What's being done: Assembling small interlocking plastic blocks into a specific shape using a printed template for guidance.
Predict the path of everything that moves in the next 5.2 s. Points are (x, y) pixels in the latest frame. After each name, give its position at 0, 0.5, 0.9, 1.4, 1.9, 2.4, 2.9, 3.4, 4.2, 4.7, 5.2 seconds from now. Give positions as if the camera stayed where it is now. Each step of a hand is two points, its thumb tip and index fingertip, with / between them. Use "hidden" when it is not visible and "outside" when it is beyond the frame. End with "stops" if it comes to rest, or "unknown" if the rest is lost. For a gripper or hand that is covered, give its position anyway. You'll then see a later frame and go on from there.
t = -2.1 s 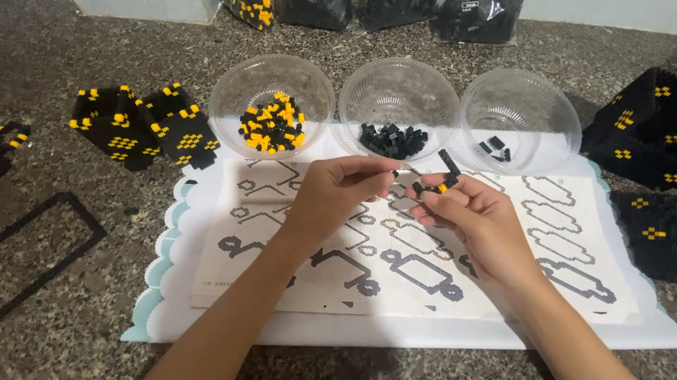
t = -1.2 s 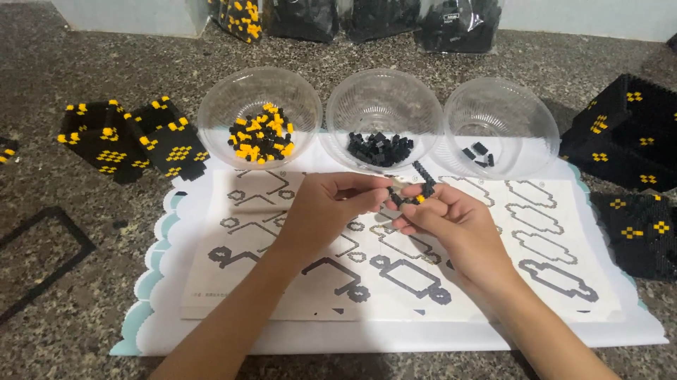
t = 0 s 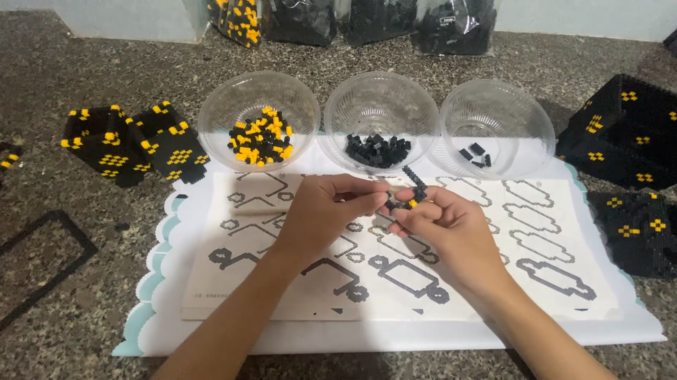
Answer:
black and yellow block assembly: (410, 196) (411, 197) (411, 198) (412, 198) (411, 197) (408, 197) (389, 221) (389, 223) (382, 230) stops
small white plastic hammer: hidden hidden hidden hidden hidden hidden hidden (385, 223) (391, 224) (389, 211) (367, 200)
left hand: (384, 201)/(383, 186) (388, 199)/(386, 185) (384, 199)/(384, 186) (385, 203)/(386, 189) (383, 199)/(385, 183) (385, 205)/(385, 187) (321, 207)/(325, 193) (366, 227)/(370, 224) (372, 226)/(370, 227) (372, 218)/(368, 220) (348, 205)/(343, 209)
right hand: (396, 219)/(392, 199) (398, 218)/(392, 202) (395, 216)/(391, 200) (397, 219)/(393, 200) (401, 220)/(396, 192) (401, 220)/(404, 173) (399, 240)/(395, 199) (397, 241)/(388, 206) (397, 249)/(386, 212) (394, 247)/(389, 200) (393, 247)/(387, 205)

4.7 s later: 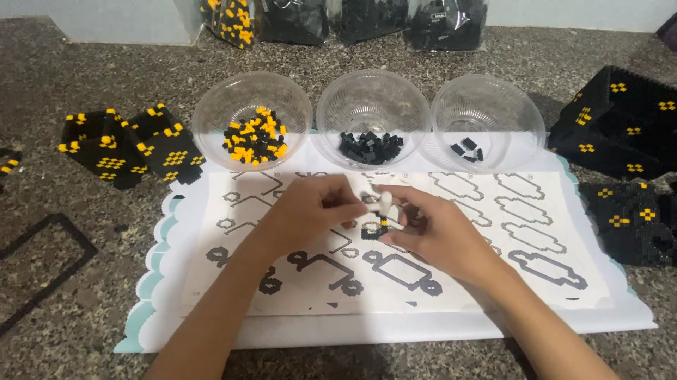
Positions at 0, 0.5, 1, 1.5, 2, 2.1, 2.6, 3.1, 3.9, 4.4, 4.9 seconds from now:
small white plastic hammer: (381, 205) (359, 195) (366, 227) (379, 226) (379, 230) (380, 227) (386, 214) (363, 199) (367, 232) (368, 234) (314, 209)
left hand: (364, 212)/(360, 214) (340, 200)/(336, 205) (348, 227)/(347, 228) (358, 227)/(356, 230) (359, 231)/(358, 234) (359, 231)/(356, 234) (367, 217)/(363, 221) (345, 203)/(340, 207) (349, 234)/(346, 234) (350, 236)/(348, 237) (298, 205)/(295, 201)

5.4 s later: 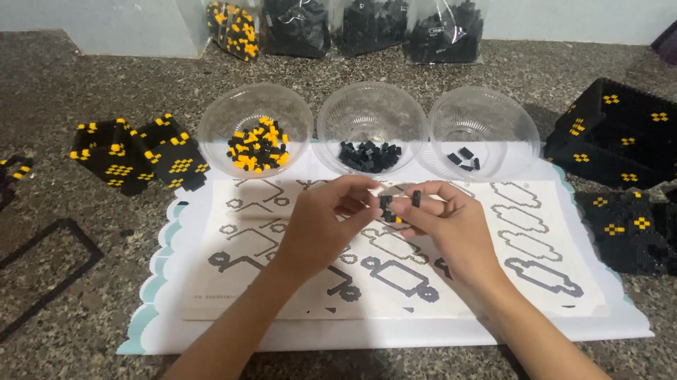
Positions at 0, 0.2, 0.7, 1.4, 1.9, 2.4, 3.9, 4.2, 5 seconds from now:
black and yellow block assembly: (398, 211) (396, 212) (387, 216) (383, 222) (381, 223) (393, 207) (367, 182) (369, 183) (380, 225)
flat beige block pry tool: (385, 191) (382, 190) (371, 189) (370, 190) (367, 193) (372, 188) (369, 177) (372, 176) (388, 195)
small black block: hidden hidden hidden hidden hidden hidden hidden (474, 156) (399, 202)
left hand: (378, 212)/(378, 188) (376, 206)/(374, 180) (365, 202)/(367, 178) (362, 204)/(365, 181) (359, 207)/(365, 185) (352, 189)/(356, 186) (359, 189)/(352, 178) (359, 188)/(354, 180) (380, 210)/(376, 193)
right hand: (395, 210)/(403, 196) (392, 213)/(397, 196) (374, 232)/(385, 193) (373, 250)/(382, 198) (370, 248)/(378, 195) (387, 222)/(391, 187) (494, 152)/(493, 141) (500, 155)/(476, 158) (411, 215)/(398, 195)

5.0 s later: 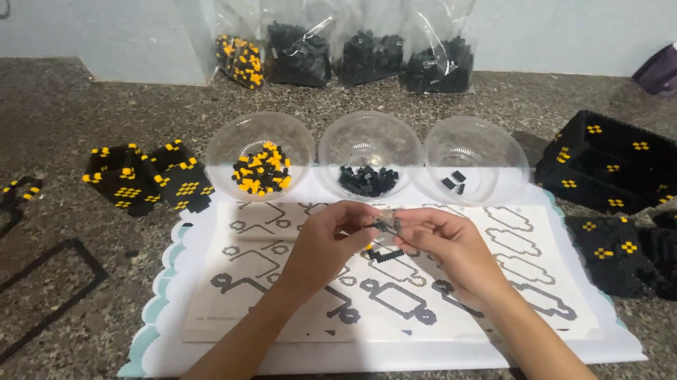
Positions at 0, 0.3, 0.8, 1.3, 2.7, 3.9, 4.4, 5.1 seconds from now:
black and yellow block assembly: (379, 247) (377, 249) (354, 227) (360, 234) (377, 243) (377, 244) (397, 266) (389, 254)
flat beige block pry tool: (386, 217) (381, 217) (388, 216) (384, 219) (385, 224) (384, 222) (359, 219) hidden
left hand: (379, 233)/(375, 216) (380, 233)/(376, 214) (358, 209)/(361, 196) (367, 219)/(370, 205) (378, 229)/(376, 218) (378, 231)/(377, 221) (351, 223)/(353, 216) (293, 241)/(299, 220)
right hand: (408, 237)/(396, 218) (399, 242)/(386, 223) (411, 230)/(401, 212) (405, 235)/(395, 216) (400, 238)/(388, 221) (400, 239)/(389, 219) (396, 245)/(385, 227) (398, 258)/(383, 246)

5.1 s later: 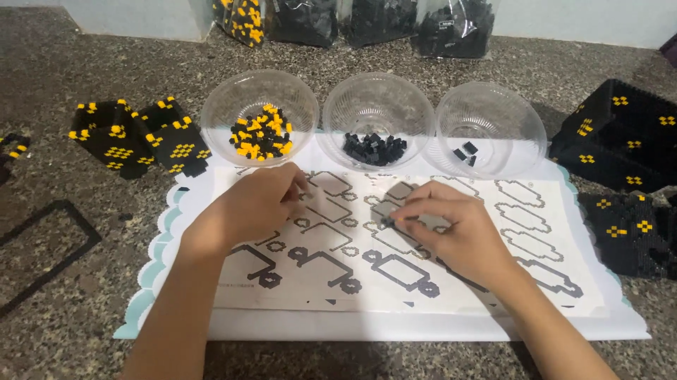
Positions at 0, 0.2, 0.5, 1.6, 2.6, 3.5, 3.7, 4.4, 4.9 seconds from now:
black and yellow block assembly: (396, 224) (398, 236) (395, 237) (395, 238) (392, 236) stops
small white plastic hammer: hidden hidden (360, 176) (393, 210) (381, 205) (389, 203) (392, 203) (388, 211) (387, 205)
left hand: (294, 208)/(301, 187) (309, 185)/(317, 177) (351, 180)/(351, 178) (378, 211)/(380, 214) (366, 206)/(371, 205) (372, 207)/(378, 203) (372, 209)/(380, 206) (368, 214)/(376, 209) (369, 209)/(374, 203)
right hand: (404, 229)/(389, 216) (395, 256)/(385, 238) (403, 253)/(392, 238) (385, 260)/(381, 253) (410, 248)/(406, 233) (411, 250)/(410, 222) (412, 250)/(410, 222) (410, 253)/(410, 222) (414, 249)/(410, 221)

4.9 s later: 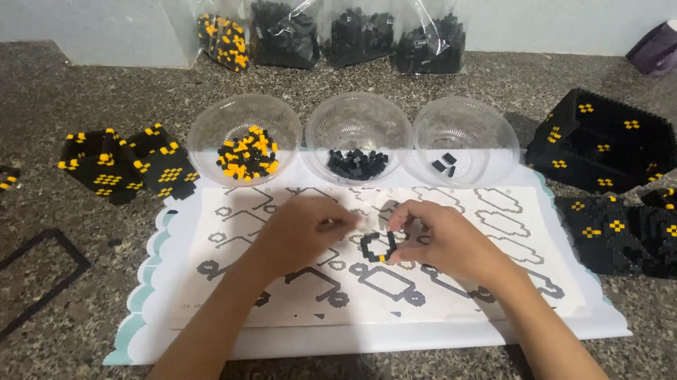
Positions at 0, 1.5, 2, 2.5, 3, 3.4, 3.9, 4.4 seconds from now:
black and yellow block assembly: (378, 246) (377, 250) (379, 240) (382, 237) (383, 237) (381, 238) (375, 215) (378, 200)
small white plastic hammer: (369, 220) (373, 223) (355, 199) (350, 208) hidden hidden hidden hidden
left hand: (351, 224)/(356, 218) (357, 232)/(363, 226) (342, 205)/(344, 197) (339, 207)/(339, 195) (319, 215)/(326, 195) (290, 207)/(296, 193) (358, 211)/(364, 194) (367, 210)/(366, 200)
right hand: (398, 261)/(393, 234) (395, 261)/(389, 232) (396, 258)/(391, 229) (394, 255)/(392, 228) (396, 254)/(392, 227) (395, 256)/(384, 226) (380, 241)/(378, 199) (388, 219)/(385, 205)

